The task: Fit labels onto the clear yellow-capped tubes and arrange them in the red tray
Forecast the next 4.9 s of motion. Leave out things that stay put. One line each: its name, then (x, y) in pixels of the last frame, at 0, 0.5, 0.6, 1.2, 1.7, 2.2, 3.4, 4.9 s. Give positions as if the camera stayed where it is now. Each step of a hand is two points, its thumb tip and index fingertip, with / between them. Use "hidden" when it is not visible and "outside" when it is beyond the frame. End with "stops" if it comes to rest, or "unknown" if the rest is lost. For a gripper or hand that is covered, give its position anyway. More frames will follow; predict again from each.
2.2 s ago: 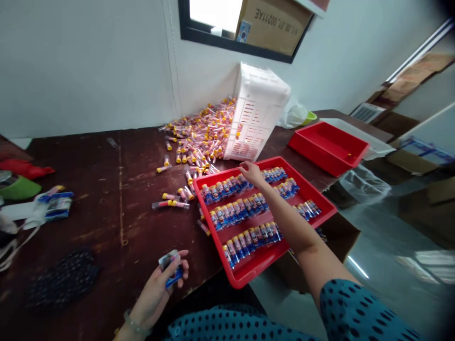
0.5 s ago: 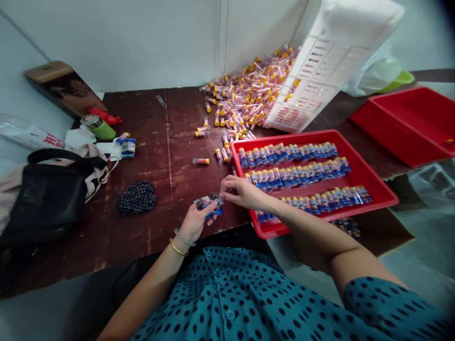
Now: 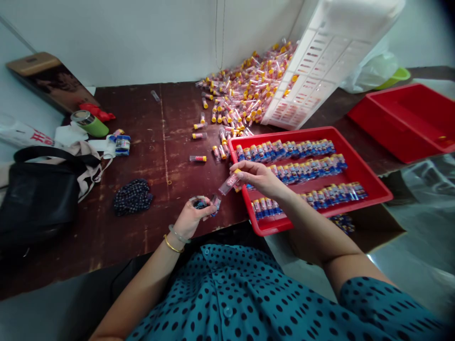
bunch of blue printed labels: (203, 204) (206, 203) (206, 203) (214, 206) (218, 204) (214, 200) (182, 201) (206, 203)
clear yellow-capped tube: (230, 182) (235, 179) (233, 186) (226, 203) (230, 202) (282, 146) hidden hidden
clear yellow-capped tube: hidden hidden hidden hidden hidden hidden (212, 154) (224, 186)
left hand: (219, 208)/(211, 206) (224, 208)/(218, 210) (224, 207)/(218, 209) (226, 205)/(229, 203) (232, 203)/(230, 199) (225, 194)/(225, 190) (194, 196)/(196, 195) (219, 205)/(217, 201)
right hand: (237, 174)/(232, 172) (240, 174)/(238, 169) (240, 175)/(237, 172) (232, 201)/(230, 196) (233, 201)/(233, 197) (280, 142)/(282, 138) (207, 159)/(208, 156) (225, 184)/(225, 178)

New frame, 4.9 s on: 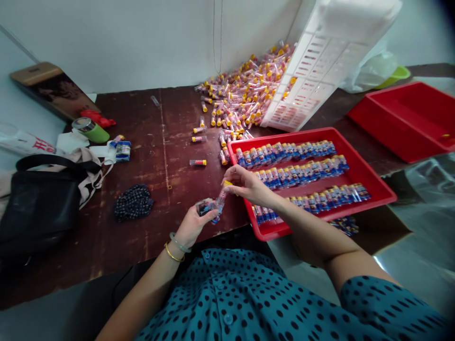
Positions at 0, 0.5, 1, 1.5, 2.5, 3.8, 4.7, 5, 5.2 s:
bunch of blue printed labels: (206, 208) (215, 208) (217, 207) (209, 208) (186, 208) (190, 210) (210, 209) (212, 208) (218, 205)
clear yellow-capped tube: (224, 191) (227, 208) (227, 208) (301, 141) hidden hidden hidden hidden hidden
clear yellow-capped tube: hidden hidden hidden hidden (221, 154) (215, 189) (221, 207) (223, 204) (230, 200)
left hand: (219, 210)/(217, 206) (226, 208)/(226, 204) (229, 207)/(229, 203) (219, 203)/(219, 198) (199, 202)/(200, 202) (207, 213)/(200, 211) (220, 208)/(221, 206) (224, 205)/(224, 204) (227, 202)/(228, 201)
right hand: (225, 190)/(225, 183) (227, 212)/(227, 201) (229, 209)/(229, 203) (296, 132)/(297, 128) (215, 161)/(213, 160) (220, 184)/(216, 178) (221, 207)/(220, 200) (226, 203)/(225, 198) (232, 196)/(230, 189)

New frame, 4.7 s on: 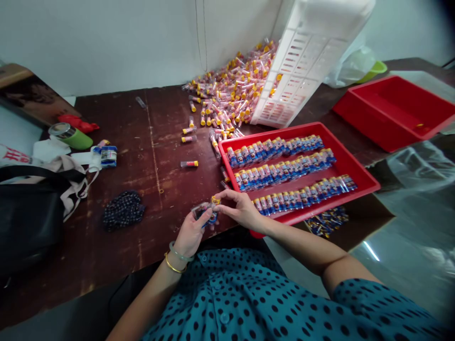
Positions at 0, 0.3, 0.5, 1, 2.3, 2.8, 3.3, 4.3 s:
bunch of blue printed labels: (203, 212) (205, 211) (211, 207) (209, 210) (182, 218) (181, 213) (182, 218) (184, 217)
clear yellow-capped tube: (214, 208) (216, 205) (223, 201) (292, 139) hidden hidden hidden hidden
clear yellow-capped tube: hidden hidden hidden hidden (208, 198) (199, 205) (206, 185) (207, 191)
left hand: (213, 210)/(214, 208) (217, 207)/(218, 205) (220, 203)/(222, 202) (218, 205)/(220, 202) (192, 211)/(195, 212) (197, 211)/(194, 208) (198, 219)/(193, 219) (199, 221)/(194, 221)
right hand: (214, 209)/(213, 202) (219, 205)/(218, 199) (225, 197)/(223, 190) (290, 133)/(293, 126) (209, 201)/(204, 203) (194, 210)/(196, 209) (210, 184)/(209, 179) (213, 185)/(211, 179)

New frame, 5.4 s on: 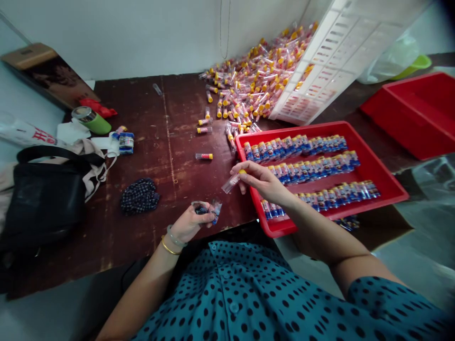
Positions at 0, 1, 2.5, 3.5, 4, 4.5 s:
bunch of blue printed labels: (203, 208) (217, 208) (229, 202) (219, 203) (216, 203) (215, 203)
clear yellow-capped tube: (233, 181) (229, 203) (241, 195) (321, 139) hidden hidden
left hand: (217, 216)/(213, 214) (228, 209)/(227, 205) (241, 198)/(241, 197) (232, 199)/(230, 195) (228, 199)/(227, 195) (225, 199)/(226, 194)
right hand: (241, 174)/(235, 173) (231, 206)/(231, 198) (239, 215)/(246, 174) (313, 132)/(316, 130) (315, 138)/(316, 142) unknown

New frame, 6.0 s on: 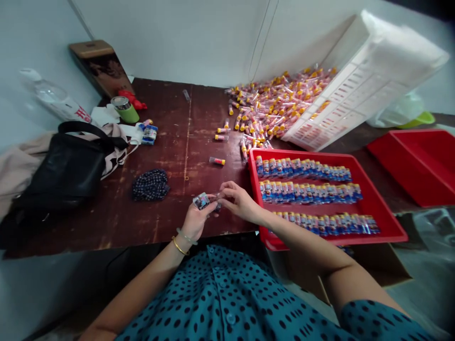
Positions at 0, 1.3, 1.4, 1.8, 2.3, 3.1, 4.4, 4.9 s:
bunch of blue printed labels: (203, 201) (225, 212) (227, 212) (231, 211) (237, 209) (223, 205) (208, 203) (209, 204)
clear yellow-capped tube: (221, 196) (238, 209) (239, 209) (243, 209) (248, 207) (333, 162) hidden hidden
clear yellow-capped tube with red contents: (217, 161) (217, 161) (217, 161) (217, 161) (217, 161) (217, 161) (222, 184) (234, 189)
left hand: (218, 203)/(214, 200) (238, 212)/(239, 212) (240, 212)/(240, 212) (244, 212)/(244, 212) (249, 210)/(247, 209) (236, 203)/(233, 202) (219, 204)/(214, 207) (226, 210)/(218, 209)
right hand: (220, 202)/(220, 202) (243, 209)/(243, 202) (242, 214)/(243, 203) (244, 211)/(245, 205) (251, 207)/(250, 205) (329, 155)/(331, 151) (229, 186)/(227, 184) (244, 183)/(242, 179)

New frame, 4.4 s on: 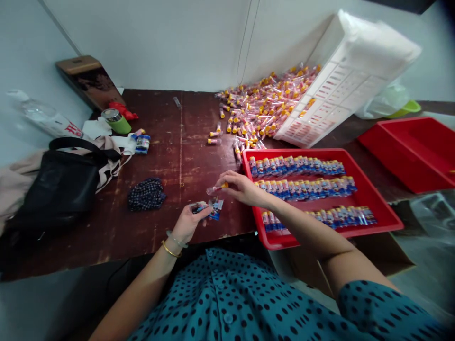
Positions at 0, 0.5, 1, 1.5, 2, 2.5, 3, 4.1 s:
bunch of blue printed labels: (203, 208) (205, 209) (217, 212) (225, 211) (215, 209) (214, 207) (203, 210) (193, 200)
clear yellow-capped tube with red contents: (217, 188) (229, 192) (227, 210) (238, 208) (334, 159) hidden hidden hidden
clear yellow-capped tube: hidden hidden hidden hidden hidden hidden (224, 141) (210, 190)
clear yellow-capped tube: hidden hidden hidden hidden hidden hidden (231, 139) (205, 172)
left hand: (214, 208)/(210, 212) (221, 214)/(213, 213) (229, 210)/(230, 212) (235, 206)/(237, 206) (229, 206)/(227, 203) (225, 201)/(226, 206) (213, 203)/(215, 209) (208, 200)/(202, 199)
right hand: (222, 190)/(220, 188) (236, 186)/(234, 182) (231, 215)/(230, 205) (246, 204)/(244, 194) (332, 149)/(335, 146) (290, 135)/(288, 135) (221, 147)/(223, 143) (208, 197)/(212, 197)

